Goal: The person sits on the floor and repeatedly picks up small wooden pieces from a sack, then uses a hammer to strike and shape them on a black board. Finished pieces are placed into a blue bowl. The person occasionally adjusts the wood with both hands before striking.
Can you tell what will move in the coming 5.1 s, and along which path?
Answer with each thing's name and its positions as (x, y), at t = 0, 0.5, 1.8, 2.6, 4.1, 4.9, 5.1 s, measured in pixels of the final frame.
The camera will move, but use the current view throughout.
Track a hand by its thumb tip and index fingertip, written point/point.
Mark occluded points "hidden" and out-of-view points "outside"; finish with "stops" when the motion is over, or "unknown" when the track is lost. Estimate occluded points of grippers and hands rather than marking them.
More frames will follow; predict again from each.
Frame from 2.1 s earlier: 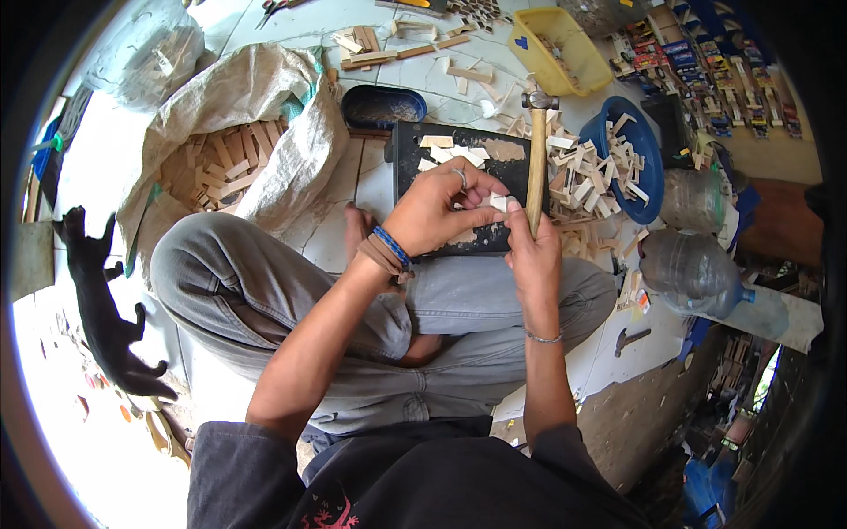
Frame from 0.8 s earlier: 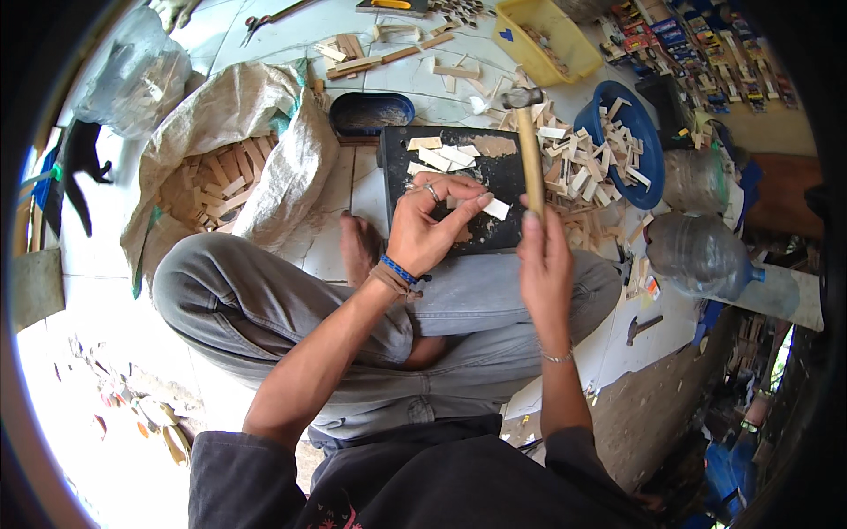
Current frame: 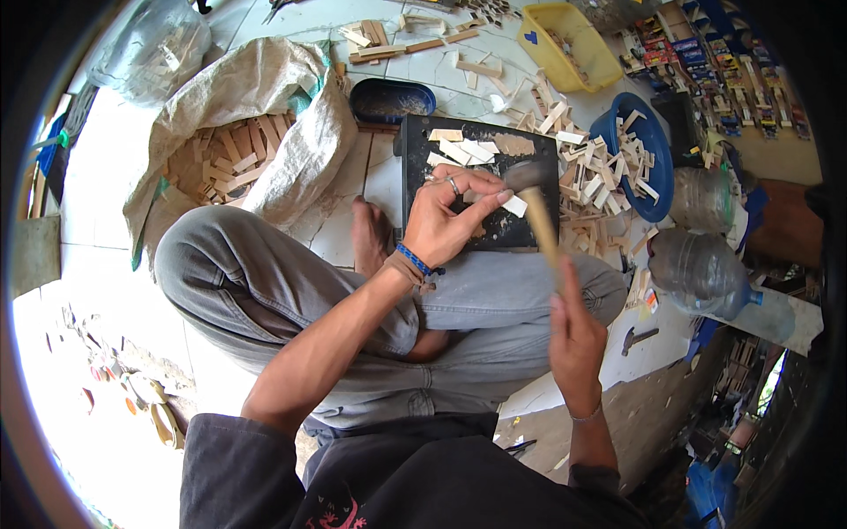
wooden-handled hammer: (540, 221) (562, 200) (502, 117) (551, 133) (556, 231) (558, 219) (540, 229)
pale wooden slat: (515, 205) (512, 205) hidden hidden (509, 170) (504, 176) (504, 175)
left hand: (501, 201)/(500, 192) (497, 204)/(496, 193) (480, 195)/(487, 184) (483, 195)/(490, 185) (503, 201)/(509, 181) (495, 196)/(494, 169) (495, 197)/(493, 170)
right hand: (556, 300)/(569, 258) (554, 272)/(559, 244) (489, 158)/(485, 178) (552, 202)/(566, 172) (562, 296)/(575, 258) (560, 293)/(577, 252) (551, 294)/(563, 253)

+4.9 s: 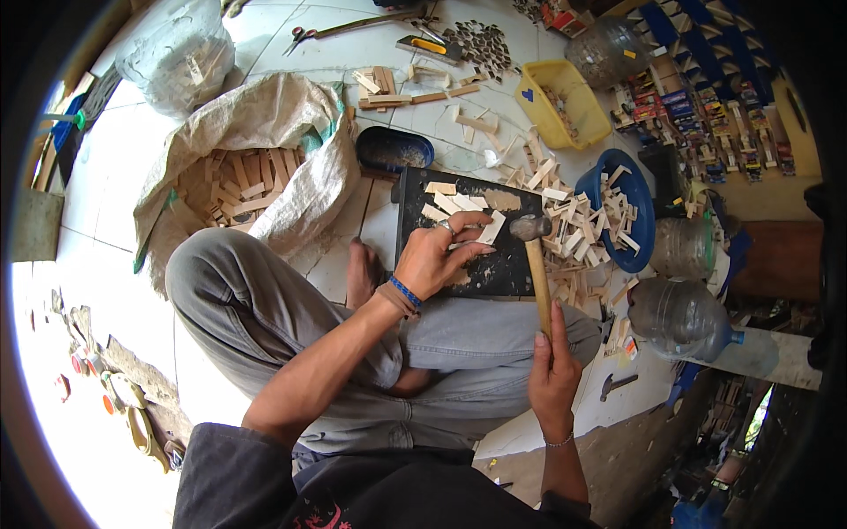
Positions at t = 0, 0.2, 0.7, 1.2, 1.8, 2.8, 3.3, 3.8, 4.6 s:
wooden-handled hammer: (537, 270) (520, 278) (517, 279) (523, 210) (515, 223) (549, 225) (502, 227) (502, 229) (498, 221)
pale wooden slat: (491, 229) (491, 228) (491, 229) (495, 268) (491, 260) (492, 255) (466, 263) (466, 262) (469, 255)
tan wooden slat: hidden hidden hidden (475, 273) (477, 270) (451, 256) hidden hidden hidden
left hand: (481, 247)/(482, 222) (481, 248)/(481, 223) (482, 249)/(480, 225) (488, 281)/(490, 247) (475, 279)/(479, 262) (467, 266)/(464, 249) (461, 273)/(455, 256) (461, 273)/(452, 258) (458, 262)/(458, 253)
right hand: (537, 338)/(554, 300) (528, 339)/(541, 301) (534, 337)/(545, 301) (508, 252)/(502, 268) (501, 245)/(491, 251) (512, 246)/(500, 258) (476, 255)/(473, 265) stops

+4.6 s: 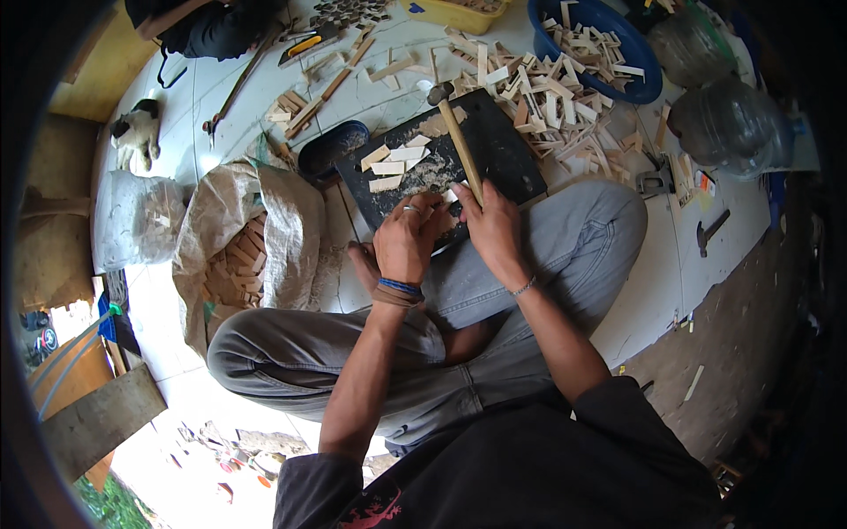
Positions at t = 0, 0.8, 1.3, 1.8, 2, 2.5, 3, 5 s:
wooden-handled hammer: (459, 143) (430, 159) (417, 161) (425, 160) (426, 160) (423, 162) (426, 161) (488, 227)
pale wooden slat: (451, 194) (439, 206) (428, 208) (432, 207) (433, 208) (435, 209) (436, 209) hidden
left hand: (442, 209)/(436, 200) (423, 222)/(426, 210) (399, 202)/(400, 193) (411, 206)/(409, 199) (406, 204)/(402, 199) (419, 207)/(414, 200) (416, 214)/(423, 206) (441, 214)/(426, 198)
right hand: (455, 185)/(467, 201) (444, 194)/(462, 201) (435, 194)/(445, 200) (436, 195)/(455, 199) (437, 196)/(457, 201) (439, 197)/(458, 200) (440, 197)/(458, 202) (524, 271)/(516, 230)

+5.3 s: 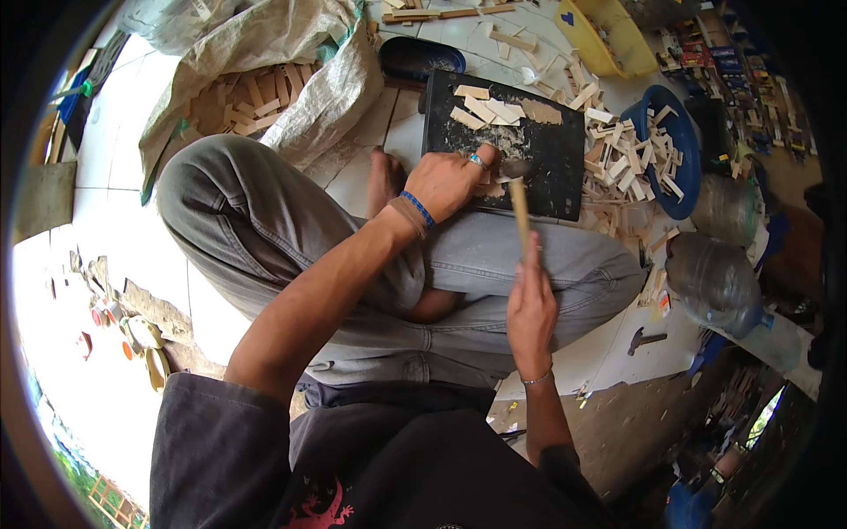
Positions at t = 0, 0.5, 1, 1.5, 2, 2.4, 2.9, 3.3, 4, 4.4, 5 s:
wooden-handled hammer: (520, 214) (525, 214) (556, 195) (582, 145) (602, 171) (584, 166) (581, 174) (575, 174) (600, 169) (593, 172) (586, 174)
pale wooden slat: hidden hidden (513, 175) (530, 187) (539, 209) (533, 208) (535, 197) (529, 195) (543, 197) (539, 198) (533, 199)
tan wooden slat: hidden hidden hidden (476, 179) (482, 188) (477, 186) (506, 174) (487, 171) (516, 181) (512, 184) (507, 187)
left hand: (483, 178)/(483, 160) (487, 177)/(486, 159) (494, 182)/(495, 159) (506, 201)/(512, 171) (518, 226)/(521, 194) (506, 221)/(515, 184) (506, 175)/(517, 153) (491, 150)/(500, 137) (515, 193)/(529, 171) (516, 195)/(519, 177) (518, 201)/(516, 176)
right hand: (525, 271)/(546, 235) (522, 273)/(543, 237) (541, 240)/(563, 215) (552, 179)/(538, 190) (549, 211)/(542, 207) (538, 211)/(540, 201) (543, 201)/(541, 193) (536, 203)/(536, 198) (553, 201)/(554, 196) (548, 204)/(550, 199) (541, 207)/(542, 202)

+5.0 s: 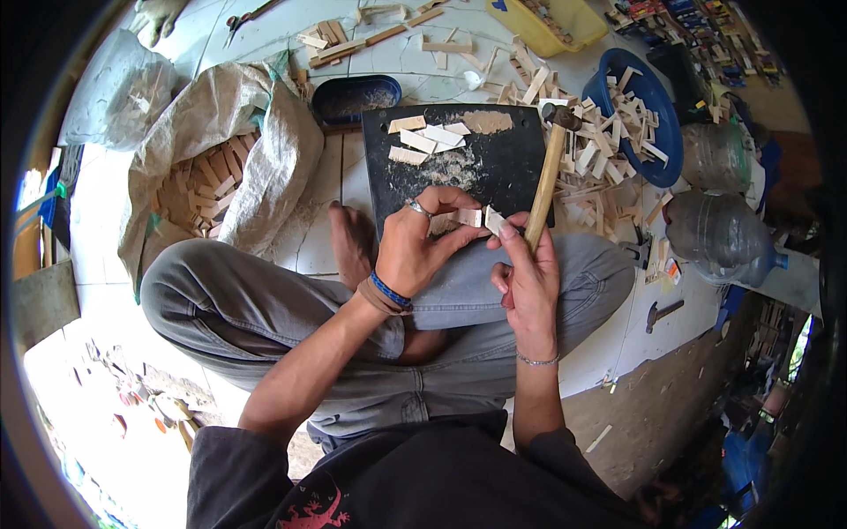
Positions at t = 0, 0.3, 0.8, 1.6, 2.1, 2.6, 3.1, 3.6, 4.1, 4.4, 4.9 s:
wooden-handled hammer: (548, 179) (545, 170) (543, 166) (542, 166) (545, 163) (545, 162) (533, 163) (528, 161) (527, 159) (519, 163) (511, 168)
pale wooden slat: (496, 221) (492, 219) (494, 219) (496, 216) (497, 214) (497, 214) (485, 212) (487, 220) (488, 224) (490, 226) (479, 227)
left hand: (478, 230)/(469, 205) (475, 229)/(469, 203) (477, 228)/(472, 202) (478, 226)/(472, 201) (480, 225)/(471, 201) (481, 227)/(474, 199) (483, 232)/(479, 203) (476, 219)/(477, 203) (475, 215)/(477, 201) (469, 217)/(474, 203) (463, 215)/(467, 202)
right hand: (506, 228)/(507, 220) (504, 226)/(506, 217) (502, 222)/(508, 216) (504, 219)/(509, 214) (507, 217)/(511, 212) (505, 216)/(510, 213) (496, 220)/(501, 217) (490, 219)/(494, 217) (489, 217)/(493, 215) (485, 221)/(489, 217) (482, 224)/(481, 218)

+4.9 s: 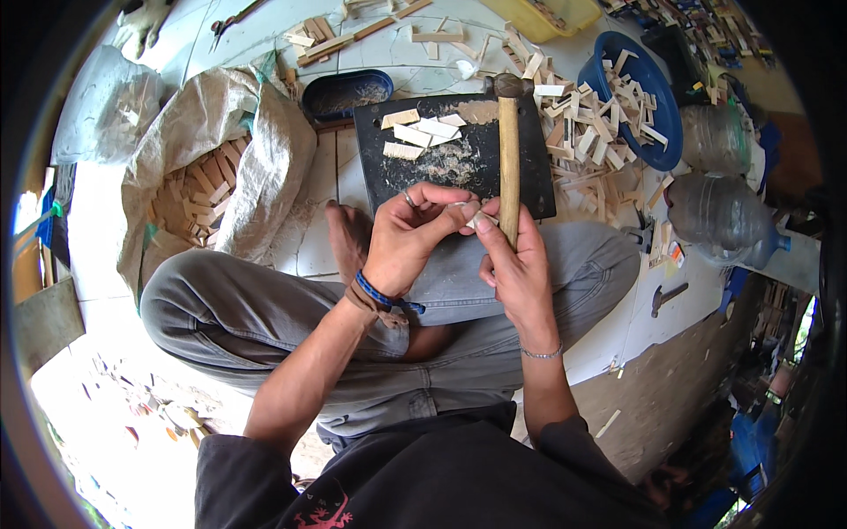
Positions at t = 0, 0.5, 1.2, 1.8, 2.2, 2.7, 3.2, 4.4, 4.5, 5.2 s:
wooden-handled hammer: (510, 159) (534, 171) (565, 252) (583, 251) (586, 262) (516, 249) (575, 242) (538, 150) (540, 150) (544, 132)
pale wooden slat: (479, 221) (487, 224) (489, 225) (488, 223) (493, 225) (489, 223) (496, 223) (515, 240) (516, 240) (513, 223)
tan wooden slat: (458, 208) (460, 209) (462, 209) (460, 209) (463, 210) (459, 209) (466, 210) (487, 251) (487, 252) (497, 237)
left hand: (462, 209)/(465, 196) (467, 212)/(468, 198) (472, 215)/(472, 199) (473, 213)/(474, 199) (477, 215)/(478, 200) (475, 213)/(475, 199) (480, 216)/(479, 201) (493, 268)/(487, 247) (495, 269)/(489, 249) (495, 247)/(498, 230)
right hand: (483, 218)/(480, 211) (514, 238)/(520, 215) (553, 312)/(569, 272) (554, 318)/(578, 280) (555, 319)/(583, 282) (539, 318)/(551, 276) (554, 297)/(590, 257) (524, 213)/(506, 221) (529, 215)/(511, 222) (523, 191)/(517, 198)

